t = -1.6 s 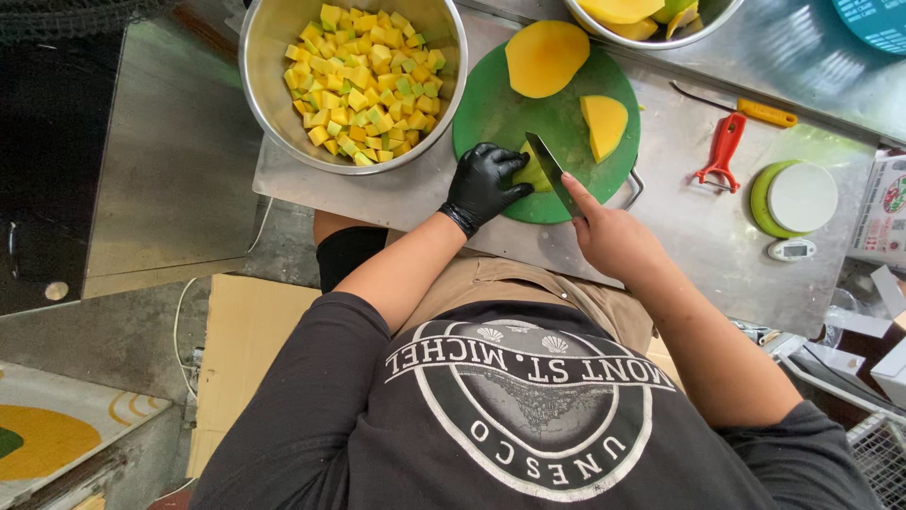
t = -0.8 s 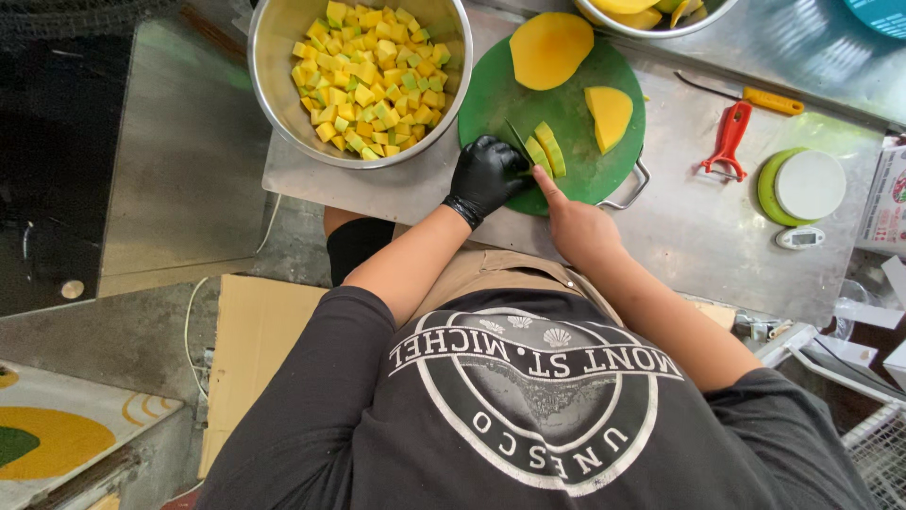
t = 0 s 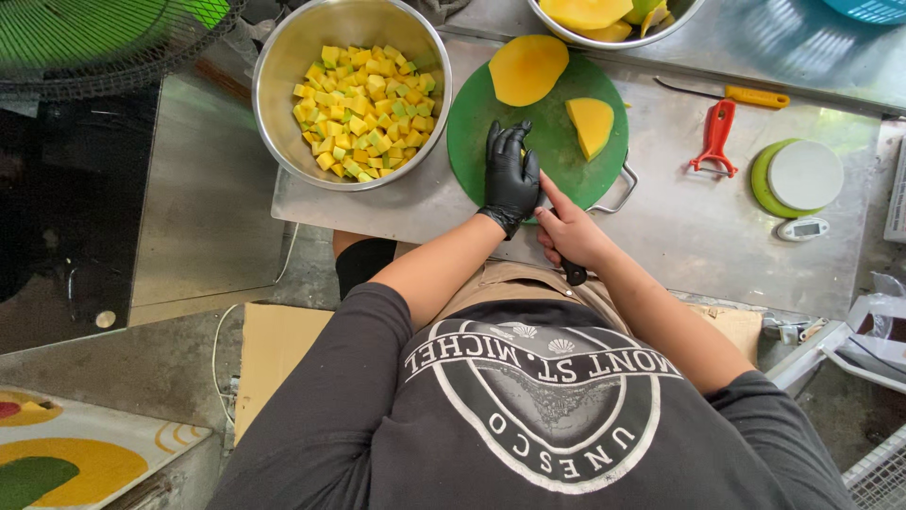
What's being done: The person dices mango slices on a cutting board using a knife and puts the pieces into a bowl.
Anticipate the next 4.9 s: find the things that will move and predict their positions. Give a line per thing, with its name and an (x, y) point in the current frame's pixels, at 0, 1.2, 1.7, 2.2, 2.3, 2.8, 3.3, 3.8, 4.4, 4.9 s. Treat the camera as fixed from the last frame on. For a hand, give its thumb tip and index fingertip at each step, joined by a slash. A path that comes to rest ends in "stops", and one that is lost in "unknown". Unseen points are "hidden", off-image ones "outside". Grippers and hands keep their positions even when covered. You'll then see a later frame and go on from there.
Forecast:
kitchen knife with black handle: (542, 203) (648, 214) (556, 179) (545, 171) (552, 164) (535, 172) (534, 178) (529, 182) (590, 153) (596, 183)
yellow mango wedge: (590, 125) (563, 147) (521, 173) (525, 172) (527, 174) (527, 168) (530, 166) (529, 166) (524, 154) (526, 166)
left hand: (532, 154)/(529, 121) (549, 170)/(574, 149) (516, 195)/(515, 149) (518, 196)/(518, 151) (515, 196)/(516, 148) (515, 192)/(514, 154) (506, 185)/(503, 163) (502, 182)/(496, 166) (550, 179)/(494, 132) (530, 186)/(539, 142)
right hand: (534, 213)/(534, 170) (650, 247)/(675, 198) (579, 231)/(572, 181) (565, 223)/(559, 174) (572, 219)/(567, 169) (558, 224)/(548, 175) (557, 228)/(544, 180) (558, 230)/(545, 179) (592, 207)/(609, 146) (603, 227)/(616, 172)

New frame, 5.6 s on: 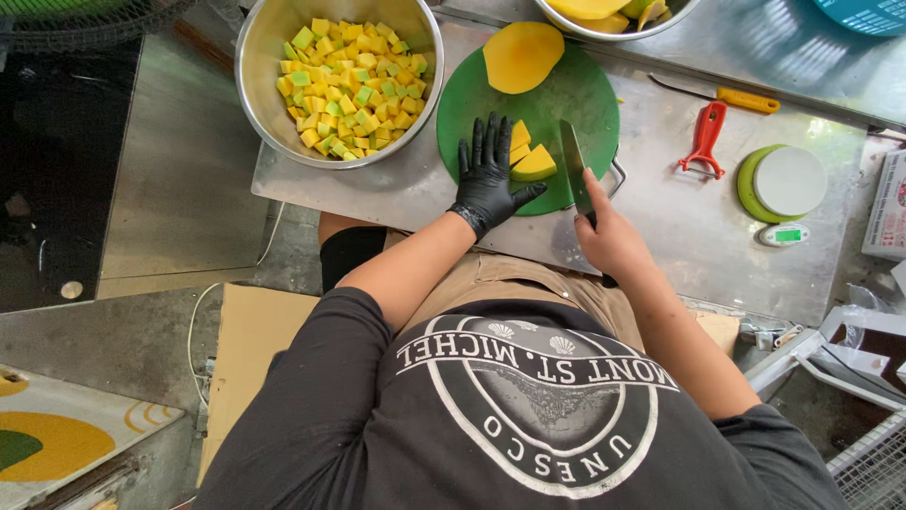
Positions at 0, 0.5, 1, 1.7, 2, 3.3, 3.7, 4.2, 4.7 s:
kitchen knife with black handle: (578, 180) (565, 156) (553, 151) (542, 154) (530, 141) (531, 148) (568, 161) (526, 168) (495, 58)
yellow mango wedge: (528, 156) (531, 152) (528, 150) (523, 149) (522, 142) (524, 137) (541, 139) (502, 111) hidden
left hand: (543, 189)/(506, 119) (542, 181)/(520, 114) (539, 184)/(516, 112) (525, 174)/(509, 121) (523, 174)/(507, 124) (517, 168)/(505, 143) (566, 162)/(532, 89) (514, 111)/(510, 73) (287, 15)/outside
right hand: (577, 217)/(591, 162) (575, 202)/(577, 151) (566, 200)/(564, 150) (564, 203)/(558, 154) (552, 201)/(545, 152) (551, 198)/(549, 146) (574, 194)/(587, 156) (512, 177)/(518, 132) (505, 95)/(518, 34)

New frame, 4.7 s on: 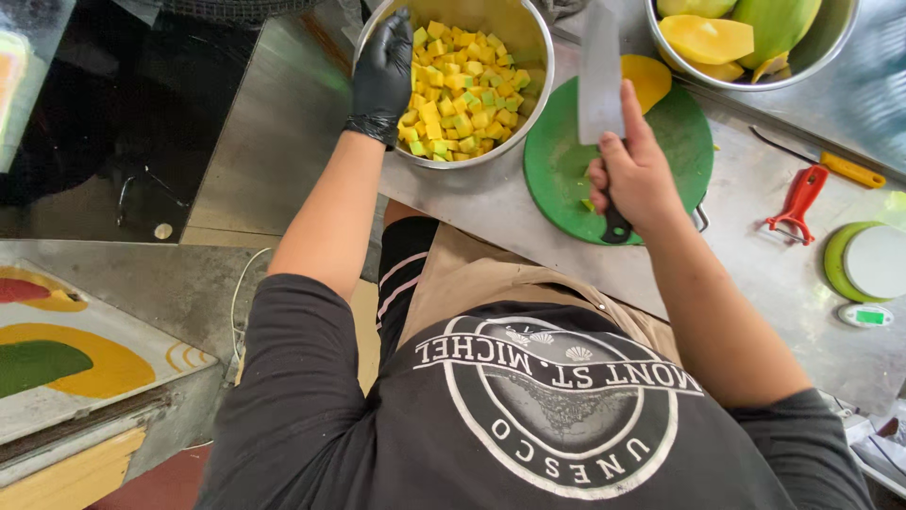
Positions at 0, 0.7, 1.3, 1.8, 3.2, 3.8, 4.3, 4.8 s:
kitchen knife with black handle: (600, 102) (696, 239) (699, 235) (695, 235) (645, 209) (614, 193) (651, 183) (659, 187)
large yellow mango slice: (646, 82) (646, 82) (646, 82) (646, 82) (616, 194) (608, 198) (604, 156) (605, 172)
left hand: (408, 31)/(405, 16) (579, 219)/(586, 215) (581, 150)/(576, 154) (584, 218)/(587, 199) (592, 194)/(594, 166) (591, 195)/(582, 169) (579, 171)/(578, 147) (598, 176)/(588, 136)
right hand: (604, 139)/(628, 84) (692, 274)/(716, 237) (696, 267)/(716, 230) (693, 269)/(718, 231) (648, 255)/(660, 244) (623, 235)/(631, 235) (653, 227)/(668, 212) (652, 228)/(664, 213)

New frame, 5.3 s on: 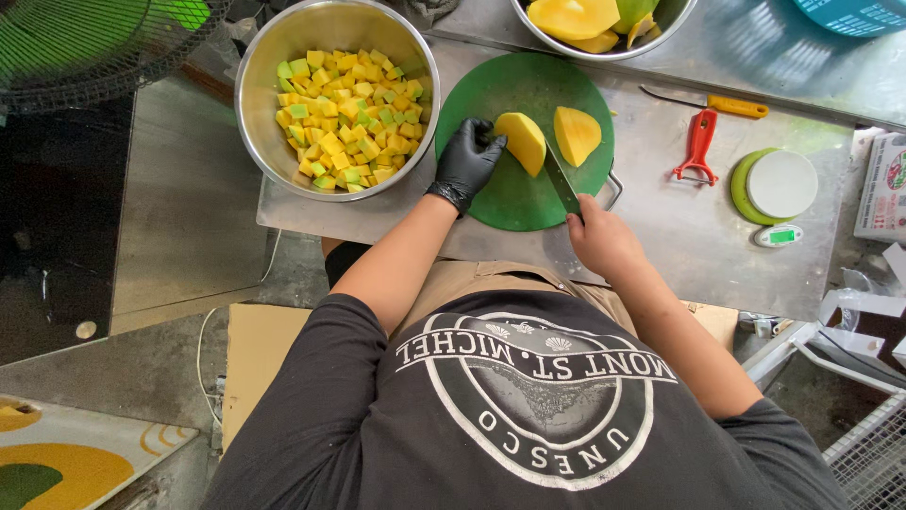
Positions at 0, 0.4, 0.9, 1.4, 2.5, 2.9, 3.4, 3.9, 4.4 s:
kitchen knife with black handle: (561, 181) (553, 164) (531, 156) (514, 150) (521, 154) (515, 150) (511, 151) (498, 163) (501, 174)
large yellow mango slice: (521, 143) (510, 149) (510, 148) (507, 149) (507, 165) stops
left hand: (505, 137)/(488, 125) (508, 141)/(504, 148) (508, 143)/(504, 152) (498, 148)/(495, 152) (507, 194)/(490, 147) (495, 204)/(474, 153) (496, 201)/(479, 161) (495, 194)/(474, 167) (494, 194)/(477, 181)
right hand: (572, 217)/(581, 199) (566, 210)/(577, 192) (547, 200)/(564, 199) (527, 195)/(539, 189) (552, 196)/(535, 152) (554, 194)/(534, 152) (547, 204)/(525, 161) (543, 215)/(518, 173) (539, 221)/(517, 178)

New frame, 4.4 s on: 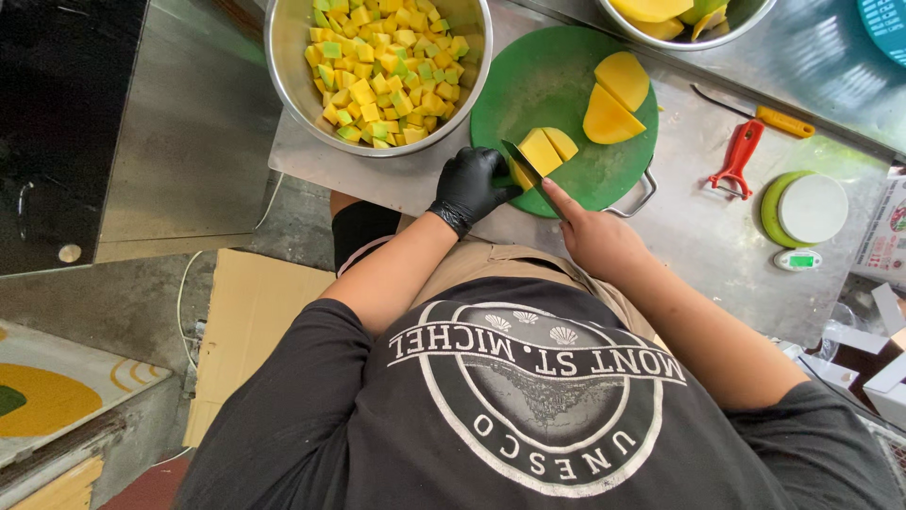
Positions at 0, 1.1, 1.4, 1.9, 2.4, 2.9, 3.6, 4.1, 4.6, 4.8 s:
kitchen knife with black handle: (531, 170) (583, 171) (588, 164) (565, 155) (565, 145) (560, 138) (543, 133) (622, 187) (573, 195) (575, 188)
large yellow mango slice: (539, 156) (548, 161) (552, 159) (555, 156) (549, 152) (551, 148) (552, 146) (570, 153) (569, 136) (567, 134)
left hand: (519, 190)/(502, 173) (532, 194)/(537, 131) (536, 196)/(530, 124) (553, 189)/(540, 129) (546, 184)/(532, 124) (546, 181)/(526, 121) (541, 180)/(524, 135) (564, 197)/(531, 106) (579, 147)/(568, 101) (575, 134)/(572, 98)
right hand: (562, 225)/(547, 177) (597, 219)/(600, 166) (600, 220)/(603, 164) (582, 221)/(583, 167) (578, 199)/(580, 146) (577, 189)/(580, 132) (562, 179)/(560, 129) (631, 234)/(640, 187) (563, 205)/(579, 166) (563, 202)/(577, 156)

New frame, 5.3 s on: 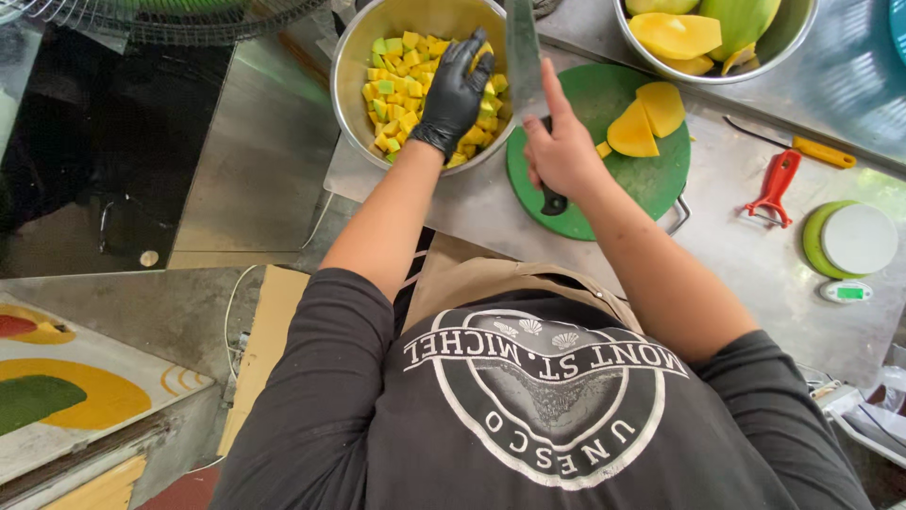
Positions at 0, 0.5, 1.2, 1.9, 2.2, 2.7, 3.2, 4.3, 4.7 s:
kitchen knife with black handle: (527, 82) (647, 214) (590, 218) (664, 123) (742, 218) (626, 212) (598, 182) (585, 171) (577, 177)
halved mango slice: (631, 132) (631, 132) (631, 132) (631, 132) (642, 138) (589, 176) (582, 174) (585, 166) (585, 164)
left hand: (482, 53)/(474, 22) (611, 207)/(596, 127) (602, 191)/(587, 172) (562, 109)/(543, 73) (635, 152)/(622, 114) (570, 202)/(550, 163) (569, 202)/(570, 174) (569, 201)/(567, 174) (562, 200)/(557, 186)
right hand: (522, 127)/(543, 64) (651, 254)/(665, 208) (596, 236)/(601, 197) (664, 174)/(686, 111) (734, 266)/(770, 220) (634, 258)/(646, 208) (621, 231)/(613, 184) (602, 231)/(600, 180) (599, 235)/(594, 185)

